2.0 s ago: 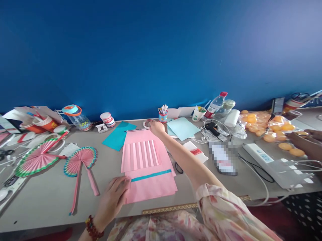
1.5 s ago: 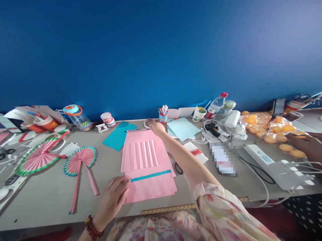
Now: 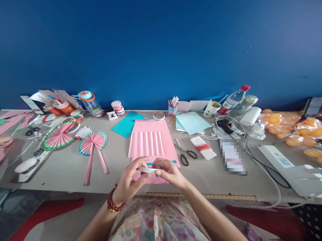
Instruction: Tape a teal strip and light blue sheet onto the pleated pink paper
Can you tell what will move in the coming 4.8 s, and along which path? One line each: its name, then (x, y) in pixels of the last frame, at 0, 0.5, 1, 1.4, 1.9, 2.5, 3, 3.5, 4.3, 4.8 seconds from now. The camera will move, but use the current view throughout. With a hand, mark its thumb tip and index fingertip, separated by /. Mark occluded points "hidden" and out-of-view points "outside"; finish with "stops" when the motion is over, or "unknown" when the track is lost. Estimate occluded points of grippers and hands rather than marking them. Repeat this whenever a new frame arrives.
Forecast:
white double-sided tape roll: (149, 169) (152, 169) (153, 170) (146, 176) (144, 178) (149, 177) (156, 179) (159, 182) (146, 170) (152, 178)
left hand: (146, 172)/(147, 158) (147, 170)/(146, 175) (140, 166)/(141, 175) (148, 174)/(140, 182) (144, 183)/(144, 184) (144, 186)/(145, 186) (147, 189)/(152, 189) (149, 192)/(155, 195) (149, 172)/(150, 170) (144, 178)/(143, 179)
right hand: (156, 171)/(158, 174) (159, 171)/(155, 170) (167, 172)/(164, 178) (150, 179)/(157, 181) (150, 181)/(163, 178) (149, 182)/(164, 179) (154, 185)/(168, 183) (156, 186)/(168, 184) (152, 180)/(152, 179) (155, 190)/(161, 193)

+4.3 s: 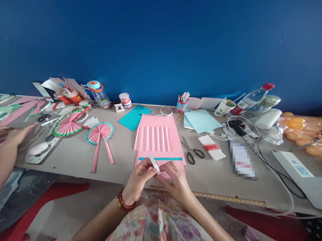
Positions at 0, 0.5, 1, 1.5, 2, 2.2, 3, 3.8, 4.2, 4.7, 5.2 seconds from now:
white double-sided tape roll: (155, 165) (162, 174) (163, 174) (176, 174) (175, 172) (178, 173) (179, 169) (178, 165) (177, 165) (176, 165) (179, 162)
left hand: (156, 167)/(157, 166) (151, 172)/(150, 174) (153, 172)/(152, 176) (143, 164)/(142, 168) (141, 163)/(141, 165) (141, 164)/(141, 166) (139, 159)/(138, 161) (138, 156)/(139, 159) (137, 157)/(138, 159) (137, 157)/(139, 159) (140, 153)/(140, 155)
right hand: (159, 175)/(159, 174) (162, 185)/(167, 189) (163, 184)/(165, 186) (172, 170)/(168, 169) (168, 165)/(172, 168) (168, 163)/(172, 167) (165, 159)/(169, 163) (162, 157)/(167, 159) (162, 157)/(166, 159) (162, 157)/(167, 159) (164, 155)/(168, 158)

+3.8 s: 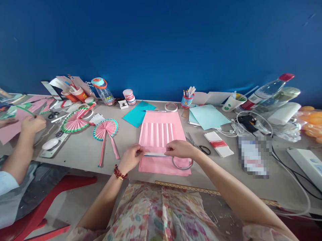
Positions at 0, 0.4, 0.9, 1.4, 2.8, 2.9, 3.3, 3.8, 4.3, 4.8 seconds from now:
white double-sided tape roll: (183, 161) (182, 161) (181, 161) (184, 159) (195, 127) (190, 125) (179, 131) (177, 128) (183, 129) (182, 137)
left hand: (143, 152)/(143, 154) (142, 153)/(143, 155) (142, 153)/(143, 155) (144, 149)/(144, 151) (158, 120)/(157, 122) (153, 120)/(152, 122) (146, 125)/(145, 127) (145, 126)/(144, 128) (147, 126)/(147, 127) (151, 133)/(150, 133)
right hand: (167, 153)/(172, 155) (167, 153)/(171, 155) (167, 153)/(171, 155) (168, 151)/(173, 154) (181, 121)/(184, 123) (175, 122)/(178, 123) (165, 126)/(168, 128) (163, 126)/(167, 128) (169, 123)/(175, 127) (175, 131)/(174, 132)

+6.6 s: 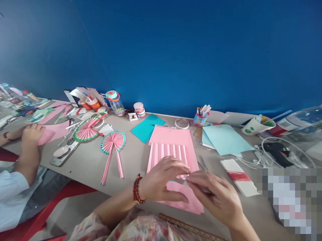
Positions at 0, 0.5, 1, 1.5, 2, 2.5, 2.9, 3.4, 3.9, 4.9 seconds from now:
white double-sided tape roll: (200, 187) (192, 189) (194, 192) (188, 190) (186, 188) (185, 185) (182, 181) (183, 176) (186, 179) (196, 177)
left hand: (192, 204)/(193, 176) (191, 196)/(190, 191) (195, 208)/(192, 200) (192, 208)/(184, 204) (185, 204)/(183, 202) (185, 200)/(183, 200) (183, 195)/(183, 196) (182, 191)/(182, 190) (159, 165)/(162, 161) (158, 163)/(157, 167)
right hand: (195, 183)/(189, 181) (190, 187)/(189, 181) (194, 197)/(191, 190) (193, 204)/(188, 199) (197, 204)/(189, 205) (193, 202)/(188, 204) (188, 198)/(183, 196) (188, 195)/(185, 198) (192, 198)/(188, 199) (193, 183)/(190, 178)

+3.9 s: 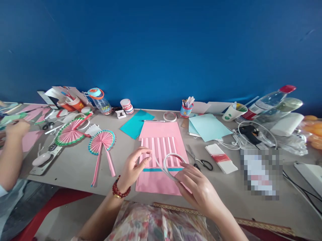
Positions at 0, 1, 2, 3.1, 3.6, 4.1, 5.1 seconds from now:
white double-sided tape roll: (174, 166) (183, 163) (185, 160) (186, 144) (183, 144) (186, 147) (180, 139)
left hand: (148, 157)/(152, 153) (148, 156)/(146, 159) (147, 155)/(147, 158) (144, 137)/(144, 139) stops
right hand: (180, 182)/(176, 183) (181, 168)/(178, 165) (180, 161)/(180, 163) (182, 140)/(180, 141) (173, 137)/(175, 140) (171, 141)/(175, 145) (170, 135)/(174, 137)

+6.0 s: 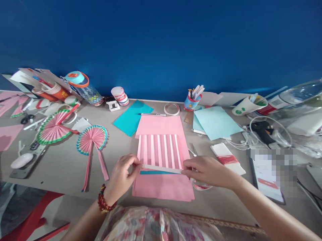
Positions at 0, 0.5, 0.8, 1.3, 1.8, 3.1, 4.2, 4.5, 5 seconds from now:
white double-sided tape roll: (203, 182) (201, 189) (200, 190) (200, 190) (200, 189) stops
left hand: (140, 164)/(138, 169) (140, 174)/(141, 176) (140, 173)/(141, 175) (140, 173)/(141, 175) (138, 175)/(140, 179) (138, 177)/(142, 178) stops
right hand: (183, 168)/(195, 176) (182, 174)/(191, 177) (181, 174)/(190, 177) (180, 175)/(191, 178) (180, 173)/(187, 179) (180, 175)/(188, 181) (181, 174)/(187, 179) stops

